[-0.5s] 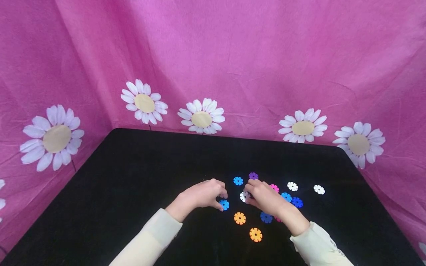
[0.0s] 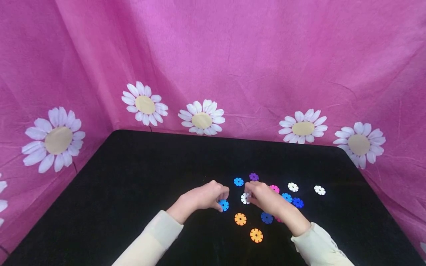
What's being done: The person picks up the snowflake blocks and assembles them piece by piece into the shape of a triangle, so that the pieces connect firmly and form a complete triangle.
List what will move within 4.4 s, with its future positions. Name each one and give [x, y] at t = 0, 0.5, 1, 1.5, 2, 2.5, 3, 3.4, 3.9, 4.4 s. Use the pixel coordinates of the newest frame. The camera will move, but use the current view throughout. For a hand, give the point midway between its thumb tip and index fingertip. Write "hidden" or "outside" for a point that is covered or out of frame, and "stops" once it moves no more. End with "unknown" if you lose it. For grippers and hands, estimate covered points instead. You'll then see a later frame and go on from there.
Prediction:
blue snowflake block: [224, 205] [223, 206] [222, 196] [224, 190] [224, 191] [225, 191] [226, 191] [222, 191] [218, 190] [214, 189]
white snowflake block: [246, 198] [245, 198] [242, 193] [240, 190] [236, 190] [234, 191] [232, 192] [231, 192] [227, 191] [223, 190]
left hand: [227, 205] [226, 203] [224, 193] stops
right hand: [247, 197] [246, 196] [245, 191] [243, 186] [239, 186] [238, 187] [237, 187] [235, 187] [235, 189] [242, 203]

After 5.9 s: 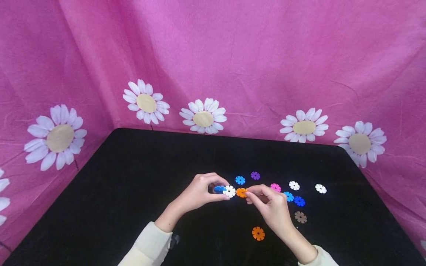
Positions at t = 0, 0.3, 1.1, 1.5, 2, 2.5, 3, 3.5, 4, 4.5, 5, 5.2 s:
blue snowflake block: [219, 189] [221, 190] [222, 183] [222, 184] [222, 185] [223, 182] [223, 183] [223, 181] [223, 181] [224, 184] stops

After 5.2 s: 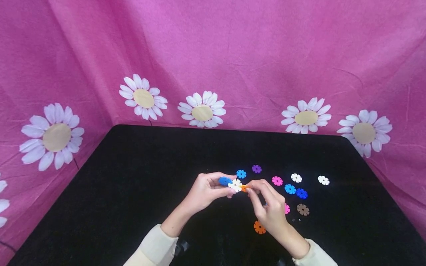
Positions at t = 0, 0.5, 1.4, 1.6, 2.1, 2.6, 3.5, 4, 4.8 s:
blue snowflake block: [225, 181] [222, 180] [214, 177] [214, 177] [214, 177] [217, 181] [219, 183] stops
white snowflake block: [235, 185] [232, 185] [224, 178] [224, 178] [224, 178] [227, 184] stops
orange snowflake block: [244, 188] [241, 187] [235, 180] [234, 179] [235, 180] [238, 185] [239, 188] stops
yellow-orange snowflake block: [260, 228] [260, 228] [260, 228] [260, 226] [258, 213] [256, 193] [249, 191] stops
right hand: [246, 185] [244, 186] [255, 213] [257, 222] [258, 208] [259, 188] [253, 185] [252, 186] [251, 189]

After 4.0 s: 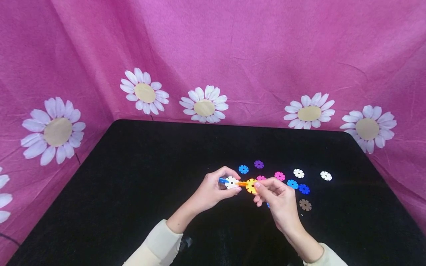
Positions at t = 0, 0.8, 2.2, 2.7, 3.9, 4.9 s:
blue snowflake block: [223, 181] [222, 180] [220, 180] [214, 176] [212, 175] [216, 179]
white snowflake block: [232, 183] [230, 183] [229, 184] [223, 178] [220, 178] [224, 183]
orange snowflake block: [242, 184] [240, 187] [240, 187] [234, 179] [231, 178] [235, 185]
yellow-orange snowflake block: [252, 186] [251, 189] [249, 188] [244, 180] [241, 180] [245, 188]
blue snowflake block: [269, 205] [269, 205] [269, 205] [269, 205] [268, 195] [256, 190]
left hand: [241, 182] [240, 183] [244, 182] [237, 177] [234, 176] [237, 183]
right hand: [255, 182] [254, 185] [251, 182] [269, 183] [270, 193] [260, 192]

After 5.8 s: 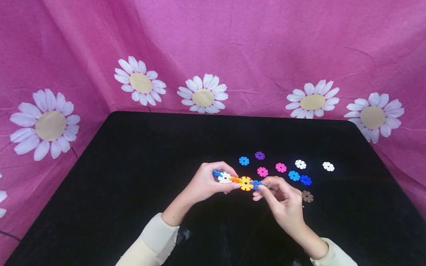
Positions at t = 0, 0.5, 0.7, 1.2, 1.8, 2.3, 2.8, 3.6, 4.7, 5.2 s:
blue snowflake block: [217, 174] [215, 169] [215, 168] [220, 164] [210, 163] [205, 158] [204, 153] [217, 146] [230, 147] [234, 145]
white snowflake block: [224, 178] [225, 173] [225, 172] [229, 168] [220, 168] [214, 163] [213, 159] [222, 155] [232, 156] [236, 156]
orange snowflake block: [235, 180] [235, 177] [236, 175] [240, 171] [230, 171] [224, 168] [223, 165] [228, 164] [235, 167] [237, 166]
yellow-orange snowflake block: [246, 183] [245, 180] [245, 179] [249, 175] [240, 174] [233, 172] [230, 170] [233, 172] [237, 177] [239, 177]
blue snowflake block: [256, 185] [255, 183] [255, 182] [259, 179] [250, 178] [244, 177] [240, 177] [239, 182] [240, 187] [241, 187]
pink snowflake block: [287, 196] [287, 196] [287, 196] [287, 196] [287, 196] [287, 196] [287, 194] [266, 186] [249, 186] [249, 187]
left hand: [239, 178] [236, 173] [233, 168] [231, 167] [246, 177] [240, 175] [238, 176] [237, 179] [239, 185] [240, 185]
right hand: [258, 185] [258, 185] [258, 185] [263, 181] [254, 180] [263, 176] [286, 186] [270, 185] [254, 186] [254, 189]

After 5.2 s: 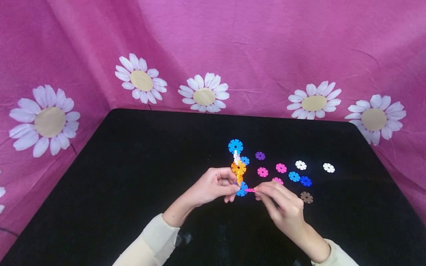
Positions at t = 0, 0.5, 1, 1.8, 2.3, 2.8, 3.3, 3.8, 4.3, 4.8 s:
blue snowflake block: [236, 146] [236, 145] [231, 147] [219, 142] [217, 143] [217, 146] [220, 147] [226, 149] [224, 146] [219, 145]
white snowflake block: [237, 157] [237, 156] [231, 158] [220, 153] [220, 153] [220, 156] [222, 157] [226, 159] [225, 156] [222, 156]
orange snowflake block: [238, 168] [239, 166] [233, 169] [224, 162] [223, 163] [223, 165] [225, 167] [228, 168] [227, 165] [224, 164]
yellow-orange snowflake block: [240, 179] [240, 178] [234, 179] [226, 173] [226, 173] [226, 175] [227, 176] [228, 178] [228, 175] [225, 175]
blue snowflake block: [242, 189] [242, 188] [236, 188] [229, 180] [229, 181] [230, 182] [231, 184] [230, 185] [230, 182] [226, 181]
pink snowflake block: [251, 190] [249, 190] [245, 192] [240, 184] [240, 183] [240, 184] [241, 186] [240, 188] [240, 185] [238, 184]
pink snowflake block: [278, 182] [278, 182] [278, 182] [278, 182] [276, 183] [262, 181] [251, 188] [248, 188] [248, 186] [246, 186]
right hand: [256, 191] [255, 192] [249, 195] [277, 176] [276, 179] [267, 179] [257, 186] [253, 187] [252, 185] [262, 175]

